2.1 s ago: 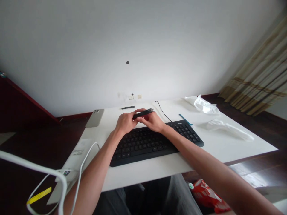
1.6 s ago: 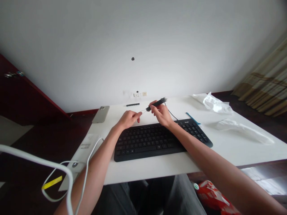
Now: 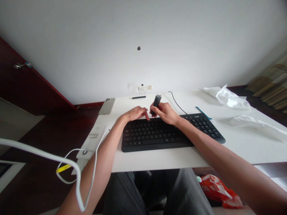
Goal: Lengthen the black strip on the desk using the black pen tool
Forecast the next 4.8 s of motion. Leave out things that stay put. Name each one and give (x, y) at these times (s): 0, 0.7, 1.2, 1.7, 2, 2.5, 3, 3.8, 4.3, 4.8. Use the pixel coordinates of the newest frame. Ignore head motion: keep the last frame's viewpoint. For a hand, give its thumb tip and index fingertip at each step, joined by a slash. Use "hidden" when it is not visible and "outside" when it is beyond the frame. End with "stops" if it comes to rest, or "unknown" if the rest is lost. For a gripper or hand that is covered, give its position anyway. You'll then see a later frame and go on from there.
left hand: (148, 108)/(149, 121) (146, 112)/(148, 121) (148, 118)/(150, 120) (152, 120)/(150, 121) (151, 120)/(153, 120) (151, 120)/(151, 122) (151, 122)/(151, 121) stops
right hand: (151, 107)/(152, 113) (151, 114)/(151, 120) (149, 113)/(151, 118) (150, 114)/(151, 118) (150, 115)/(152, 119) (146, 114)/(149, 120) (147, 112)/(149, 119) (149, 115)/(151, 120) stops

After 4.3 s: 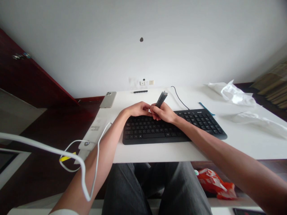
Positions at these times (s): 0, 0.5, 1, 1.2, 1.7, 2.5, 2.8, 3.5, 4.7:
left hand: (154, 117)/(154, 117) (154, 117)/(153, 116) (154, 116)/(153, 116) (154, 116)/(153, 116) (154, 116)/(154, 116) (154, 116)/(153, 116) (152, 117)/(155, 115) (162, 123)/(156, 119) (151, 118)/(152, 116)

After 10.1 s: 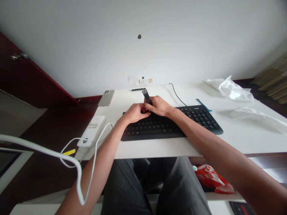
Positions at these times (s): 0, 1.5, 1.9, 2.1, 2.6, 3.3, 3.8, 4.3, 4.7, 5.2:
black pen-shaped keycap puller: (148, 99) (154, 97) (154, 97) (167, 88) (167, 91) (162, 92) (162, 89) (152, 90) (138, 86) (127, 84)
left hand: (149, 114)/(145, 114) (151, 111)/(151, 112) (151, 111)/(151, 114) (149, 111)/(150, 114) (143, 104)/(147, 100) (144, 95)/(146, 93) (149, 91)/(152, 92) (151, 96)/(153, 97) (139, 91)/(141, 91) (130, 89)/(132, 88)
right hand: (146, 105)/(146, 109) (149, 103)/(154, 107) (150, 102)/(155, 106) (157, 94)/(161, 99) (156, 89)/(155, 96) (150, 93)/(152, 93) (158, 86)/(154, 93) (149, 95)/(151, 91) (144, 114)/(144, 113) (156, 104)/(155, 105)

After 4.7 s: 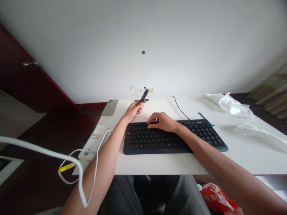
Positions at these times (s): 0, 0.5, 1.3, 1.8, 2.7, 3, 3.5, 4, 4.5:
black pen-shaped keycap puller: (143, 98) (132, 96) (127, 94) (125, 94) (127, 93) stops
small black keycap: hidden hidden (159, 116) (159, 116) (151, 99) stops
left hand: (144, 103)/(146, 103) (135, 100)/(136, 100) (129, 96)/(130, 98) (127, 96)/(128, 98) (129, 96)/(130, 98) stops
right hand: (148, 127)/(148, 125) (159, 116)/(159, 117) (160, 118)/(159, 115) (161, 117)/(158, 115) (153, 100)/(151, 99) stops

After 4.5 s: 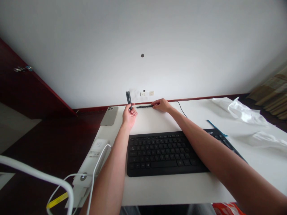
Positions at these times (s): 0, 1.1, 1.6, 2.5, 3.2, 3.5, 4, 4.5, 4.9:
black pen-shaped keycap puller: (129, 100) (129, 101) (129, 101) (131, 101) (152, 107) (172, 114) (177, 114) (175, 119) (173, 120)
left hand: (131, 104)/(133, 105) (131, 104)/(133, 105) (131, 104)/(133, 105) (132, 105)/(134, 107) (153, 113)/(152, 114) (170, 123)/(167, 124) (162, 128)/(162, 126) (163, 138)/(162, 137) (162, 138)/(162, 137)
right hand: (154, 107)/(152, 105) (154, 107)/(152, 105) (153, 107)/(152, 105) (158, 101)/(156, 101) (164, 122)/(161, 111) (171, 115)/(167, 114) (176, 113)/(172, 115) (173, 118)/(171, 121) (170, 120)/(169, 123)

